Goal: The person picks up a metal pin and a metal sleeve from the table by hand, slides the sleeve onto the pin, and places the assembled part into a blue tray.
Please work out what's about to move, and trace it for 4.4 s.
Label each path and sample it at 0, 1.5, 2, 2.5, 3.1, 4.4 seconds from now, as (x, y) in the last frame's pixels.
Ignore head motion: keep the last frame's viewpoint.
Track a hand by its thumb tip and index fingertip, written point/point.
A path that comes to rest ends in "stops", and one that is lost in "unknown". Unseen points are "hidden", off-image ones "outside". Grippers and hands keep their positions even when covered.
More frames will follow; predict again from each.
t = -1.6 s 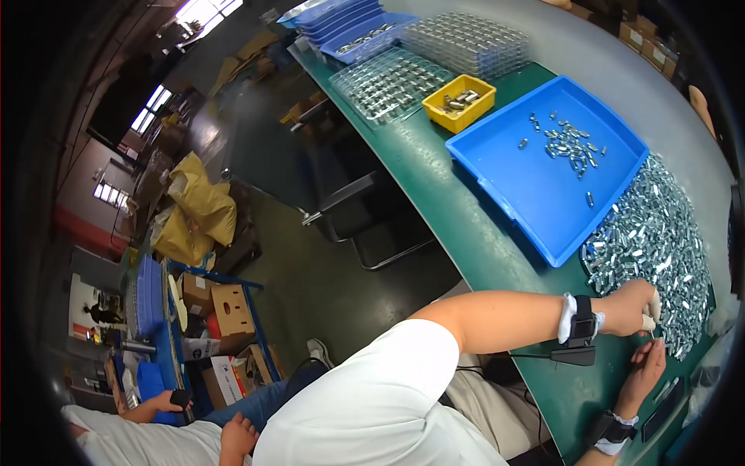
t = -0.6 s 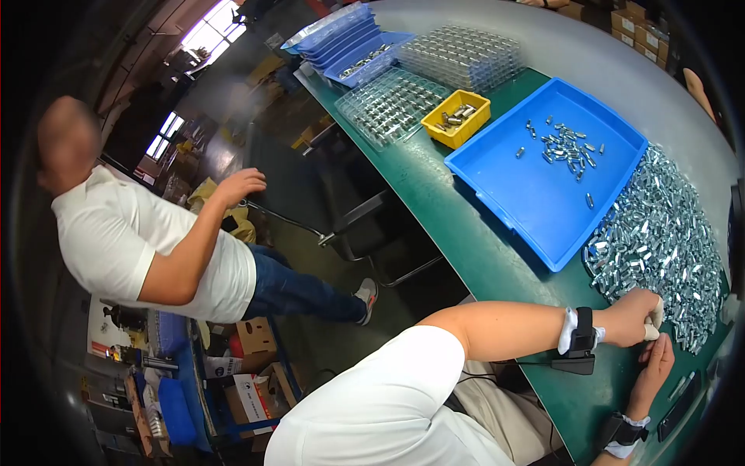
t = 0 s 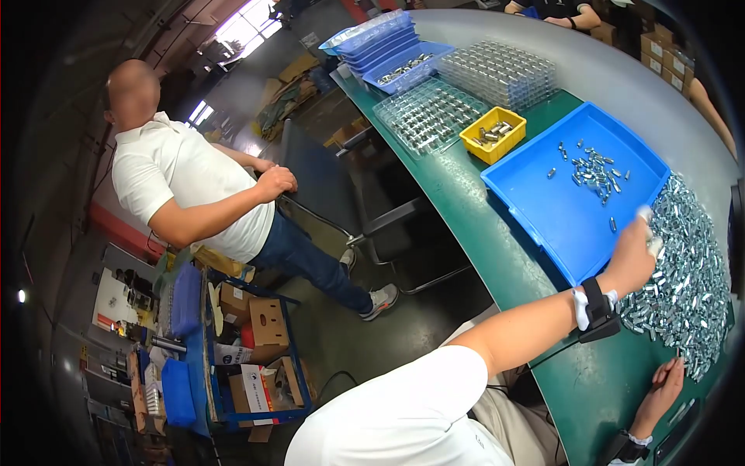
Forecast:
thin metal pin: (678, 352) (669, 350) (657, 346) (660, 353) (665, 360) (665, 348)
left hand: (655, 247)/(648, 215) (662, 342)/(667, 342) (653, 344)/(666, 335) (662, 335)/(670, 329) (664, 355)/(665, 348) (655, 275)/(658, 268)
right hand: (680, 361)/(669, 368) (676, 357)/(664, 367) (666, 353)/(652, 367) (677, 350)/(661, 360) (670, 366)/(658, 375) (672, 354)/(655, 365)

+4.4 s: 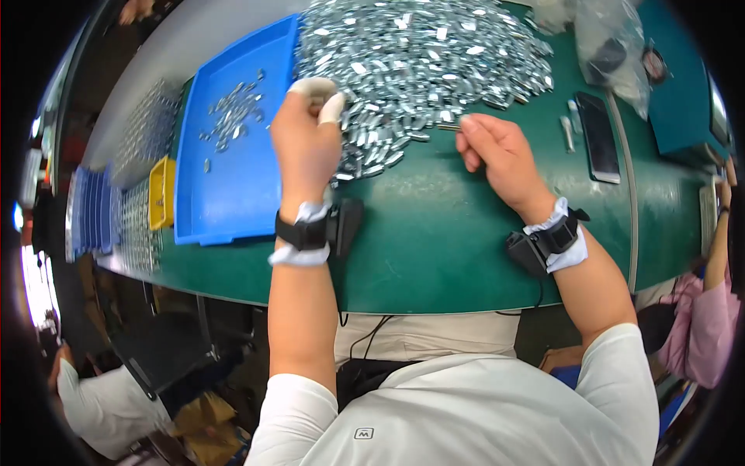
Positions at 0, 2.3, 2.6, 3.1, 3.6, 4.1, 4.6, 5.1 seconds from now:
thin metal pin: (448, 127) (445, 134) (440, 133) (442, 137) (446, 145) (446, 133) stops
small silver metal sleeve: hidden hidden (418, 130) (424, 135) (438, 145) hidden hidden hidden
left hand: (347, 105)/(343, 95) (356, 121)/(350, 111) (404, 127)/(398, 121) (420, 137)/(413, 129) (434, 145)/(429, 141) (273, 94)/(261, 87) (380, 117)/(371, 107) (376, 114)/(370, 105)
right hand: (463, 121)/(462, 150) (459, 125)/(459, 157) (458, 125)/(458, 157) (456, 127)/(461, 160) (450, 135)/(458, 166) (463, 124)/(463, 158) (458, 127)/(460, 160) unknown

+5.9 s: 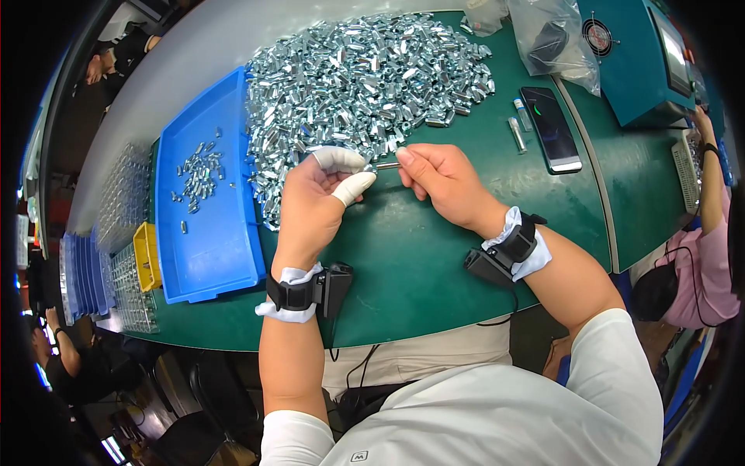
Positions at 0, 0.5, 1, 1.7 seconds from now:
left hand: (364, 173)/(359, 157) (376, 178)/(371, 168) (319, 155)/(318, 148) (336, 159)/(329, 143)

